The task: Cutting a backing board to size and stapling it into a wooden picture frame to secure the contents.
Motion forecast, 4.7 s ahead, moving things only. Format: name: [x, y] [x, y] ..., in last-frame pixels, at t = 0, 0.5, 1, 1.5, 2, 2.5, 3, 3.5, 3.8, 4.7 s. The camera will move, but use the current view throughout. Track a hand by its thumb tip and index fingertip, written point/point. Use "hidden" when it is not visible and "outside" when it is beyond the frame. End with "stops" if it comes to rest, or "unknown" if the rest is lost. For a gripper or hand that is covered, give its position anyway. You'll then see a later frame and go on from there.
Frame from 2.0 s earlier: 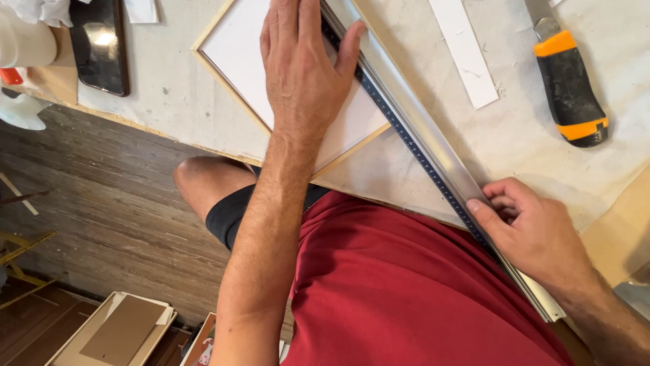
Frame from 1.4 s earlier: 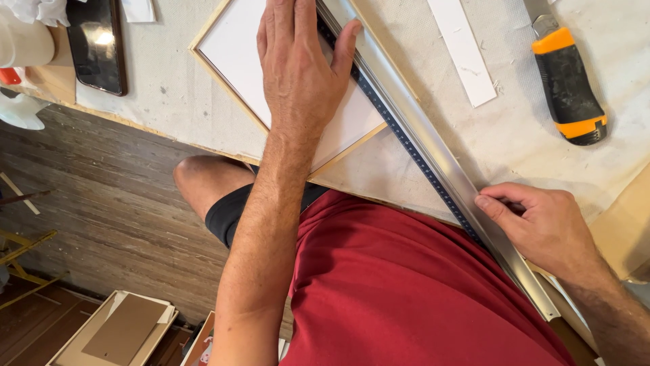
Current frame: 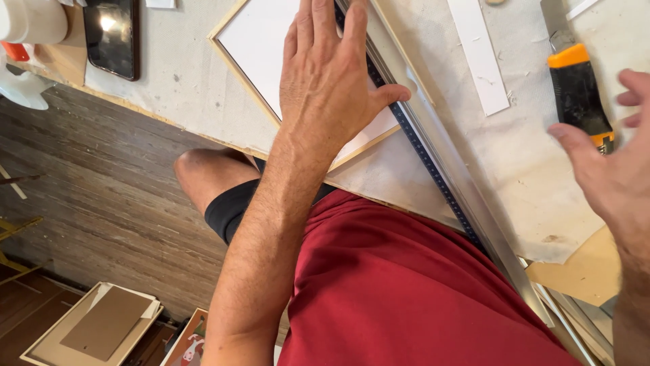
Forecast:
black and orange utility knife: [576, 86] [478, 37] [423, 34] [419, 38] [443, 82] [476, 141] [484, 166] [487, 173] [488, 174] [453, 78]
right hand: [557, 126]/[629, 75] [465, 62]/outside [432, 64]/[420, 7] [429, 67]/[413, 19] [448, 104]/[437, 64] [481, 160]/[472, 122] [493, 186]/[483, 148] [497, 191]/[484, 154] [493, 193]/[485, 156] [456, 102]/[451, 54]

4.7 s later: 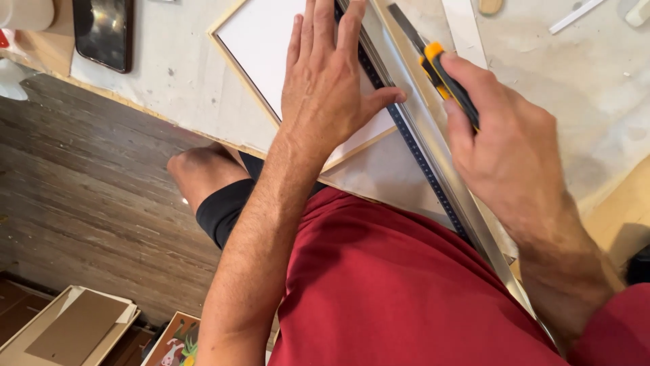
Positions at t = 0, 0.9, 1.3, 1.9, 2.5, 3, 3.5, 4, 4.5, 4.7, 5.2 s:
black and orange utility knife: [448, 81] [407, 33] [410, 33] [406, 39] [415, 41] [578, 134] [527, 110] [485, 139] [485, 141] [484, 140] [455, 54]
left hand: [406, 97]/outside [408, 96]/outside [411, 96]/outside [402, 97]/[360, 1] [408, 98]/outside [407, 95]/[359, 13] [402, 96]/outside stops
right hand: [450, 105]/[447, 58] [416, 63]/[407, 10] [420, 63]/[412, 9] [415, 67]/[406, 17] [421, 66]/[410, 17] [568, 147]/[575, 137] [520, 121]/[523, 103] [458, 153]/[482, 146] [454, 156]/[478, 144] [453, 156]/[476, 144] [454, 79]/[458, 31]

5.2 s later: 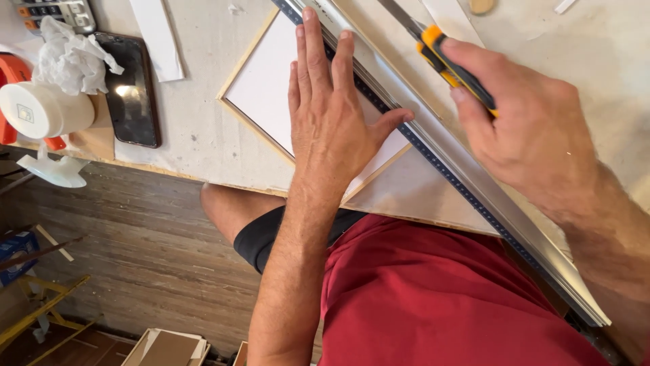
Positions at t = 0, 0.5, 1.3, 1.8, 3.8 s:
black and orange utility knife: [454, 67] [393, 67] [386, 63] [385, 67] [640, 119]
right hand: [459, 91]/[452, 45] [429, 88]/[396, 50] [428, 88]/[395, 49] [423, 93]/[396, 57] [562, 124]/[571, 108]

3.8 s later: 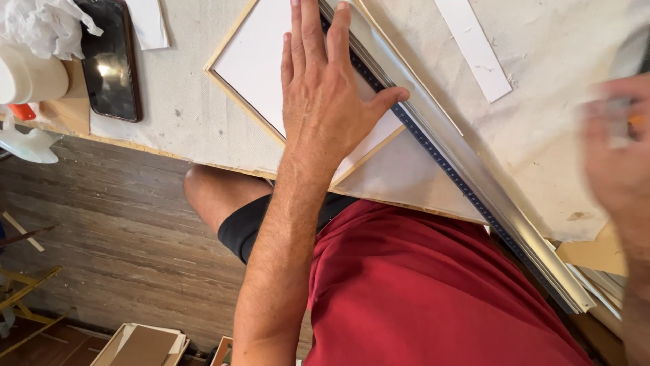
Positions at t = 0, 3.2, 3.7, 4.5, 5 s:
long metal ruler: [439, 137] hidden hidden hidden [641, 239]
wooden picture frame: [320, 75] [320, 75] [320, 75] [302, 84] [301, 84]
white backing board: [272, 69] [272, 69] [272, 69] [272, 69] [240, 111]
left hand: [406, 93]/[340, 4] [422, 128]/[396, 60] [436, 112]/[399, 66] [325, 187]/[279, 158] [326, 187]/[280, 157]

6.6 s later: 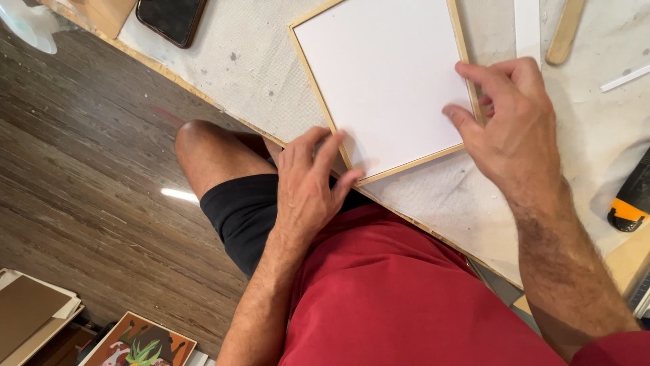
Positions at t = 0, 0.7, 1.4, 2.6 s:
left hand: [362, 171]/[338, 132] [333, 109]/[312, 76] stops
right hand: [449, 110]/[463, 61] [452, 100]/[464, 68] [465, 72]/[465, 74] [473, 81]/[471, 86]

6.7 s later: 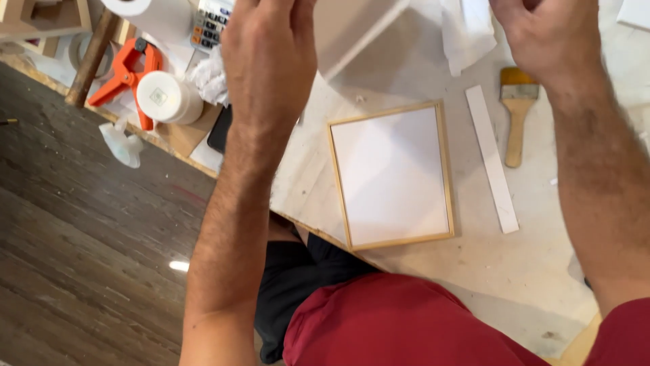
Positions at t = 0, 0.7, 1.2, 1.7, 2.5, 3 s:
white backing board: [353, 25] [376, 206] [393, 216] [390, 192] [401, 215] [385, 189]
left hand: outside [318, 227]/[311, 203] [327, 260]/[331, 257] [334, 228]/[328, 208] [324, 232]/[324, 233] [330, 221]/[320, 197]
right hand: outside/[493, 23] [439, 213]/[435, 187] [460, 210]/[465, 205] [444, 198]/[452, 174] [476, 198]/[479, 190] [452, 193]/[457, 174]

